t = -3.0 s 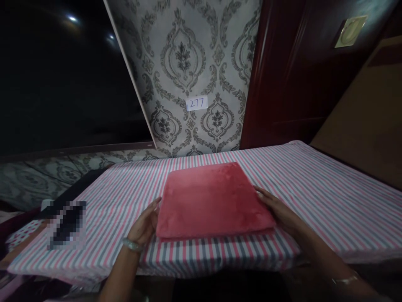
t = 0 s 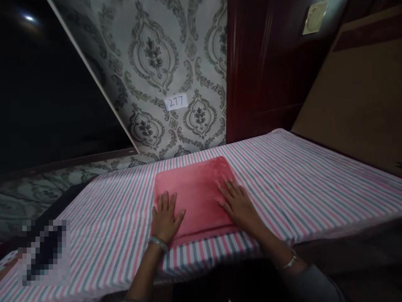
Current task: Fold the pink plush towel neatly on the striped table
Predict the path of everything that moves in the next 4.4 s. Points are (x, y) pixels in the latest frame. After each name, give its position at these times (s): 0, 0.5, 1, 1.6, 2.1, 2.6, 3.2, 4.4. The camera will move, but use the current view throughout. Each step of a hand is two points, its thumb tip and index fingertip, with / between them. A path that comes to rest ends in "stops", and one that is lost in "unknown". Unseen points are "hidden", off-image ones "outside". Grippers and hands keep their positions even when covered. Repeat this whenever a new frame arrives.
left hand: (181, 210)/(174, 195) (233, 197)/(236, 184) (229, 168)/(228, 162) (226, 160)/(225, 154) (211, 147)/(224, 156) (218, 155)/(226, 165) (209, 151)/(219, 158) (233, 170)/(233, 169)
right hand: (221, 203)/(218, 187) (233, 227)/(228, 207) (233, 232)/(229, 209) (238, 227)/(232, 207) (212, 171)/(207, 170) (231, 215)/(219, 197) (214, 197)/(204, 186) (226, 212)/(215, 192)

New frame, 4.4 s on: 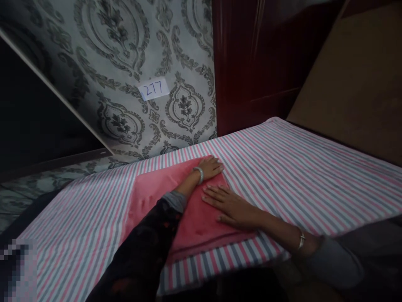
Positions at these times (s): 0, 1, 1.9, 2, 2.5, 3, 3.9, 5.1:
left hand: (224, 170)/(224, 168) (187, 181)/(185, 168) (165, 211)/(158, 194) (163, 207)/(157, 192) (161, 185)/(156, 177) (177, 182)/(171, 171) (144, 202)/(140, 193) (140, 227)/(132, 212)
right hand: (214, 223)/(201, 199) (213, 199)/(207, 178) (203, 193)/(204, 178) (202, 188)/(203, 175) (193, 173)/(196, 165) (198, 168)/(197, 164) (197, 169)/(197, 165) (206, 167)/(202, 161)

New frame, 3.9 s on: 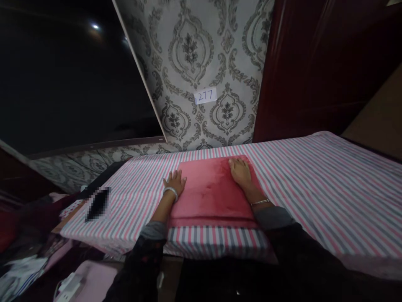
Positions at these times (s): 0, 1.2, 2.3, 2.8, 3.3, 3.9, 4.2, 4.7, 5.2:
left hand: (185, 178)/(181, 171) (182, 193)/(176, 182) (201, 169)/(195, 162) (201, 168)/(196, 161) (234, 210)/(235, 193) (232, 220)/(237, 203) (215, 219)/(220, 204) (194, 219)/(196, 203) (191, 213)/(187, 194)
right hand: (232, 162)/(230, 160) (241, 160)/(236, 156) (232, 168)/(236, 161) (261, 215)/(258, 196) (246, 203)/(242, 187) (252, 209)/(246, 193) (233, 214)/(227, 196) (241, 233)/(235, 210) (248, 206)/(246, 188)

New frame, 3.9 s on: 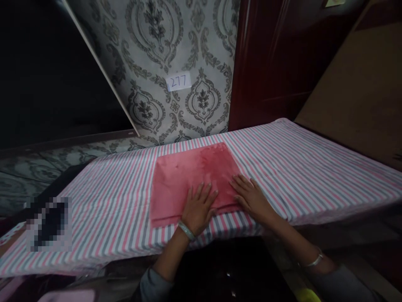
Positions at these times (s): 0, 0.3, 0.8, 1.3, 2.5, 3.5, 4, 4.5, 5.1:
left hand: (215, 209)/(218, 191) (200, 212)/(203, 196) (178, 216)/(179, 199) (174, 210)/(167, 192) (155, 218)/(161, 200) (166, 240)/(170, 216) (163, 233)/(168, 213) (157, 222)/(154, 207) (171, 196)/(164, 180)
right hand: (232, 195)/(226, 180) (216, 203)/(208, 186) (224, 218)/(217, 198) (229, 192)/(226, 176) (245, 202)/(231, 183) unknown

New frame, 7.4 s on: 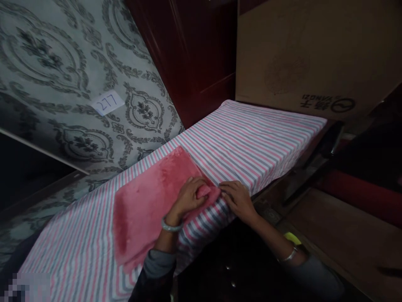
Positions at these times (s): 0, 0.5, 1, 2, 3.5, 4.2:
left hand: (207, 196)/(210, 188) (203, 196)/(209, 185) (203, 195)/(210, 185) (189, 187)/(188, 186) (165, 186)/(170, 183) (197, 189)/(199, 182)
right hand: (223, 192)/(216, 189) (219, 191)/(214, 186) (217, 193)/(213, 190) (208, 189)/(208, 185) (185, 168)/(180, 164) (207, 185)/(201, 175)

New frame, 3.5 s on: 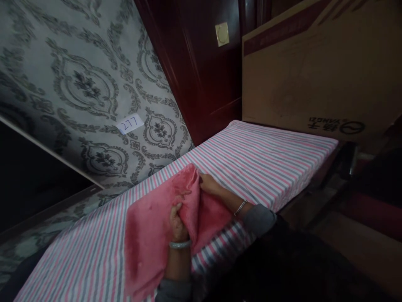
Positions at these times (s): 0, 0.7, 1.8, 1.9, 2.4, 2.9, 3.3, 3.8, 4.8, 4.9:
left hand: (181, 203)/(186, 200) (213, 208)/(215, 200) (229, 207)/(224, 208) (229, 211)/(224, 214) (228, 214)/(226, 215) (223, 204)/(222, 207) (213, 199)/(216, 204) (212, 200)/(216, 204) (215, 203)/(218, 205) (217, 204)/(220, 205)
right hand: (198, 184)/(193, 180) (222, 203)/(215, 193) (231, 218)/(228, 212) (231, 216)/(229, 214) (234, 217)/(229, 217) (231, 215)/(229, 216) (233, 211)/(230, 207) (227, 214)/(223, 205) (226, 214)/(225, 213) (224, 215)/(225, 214)

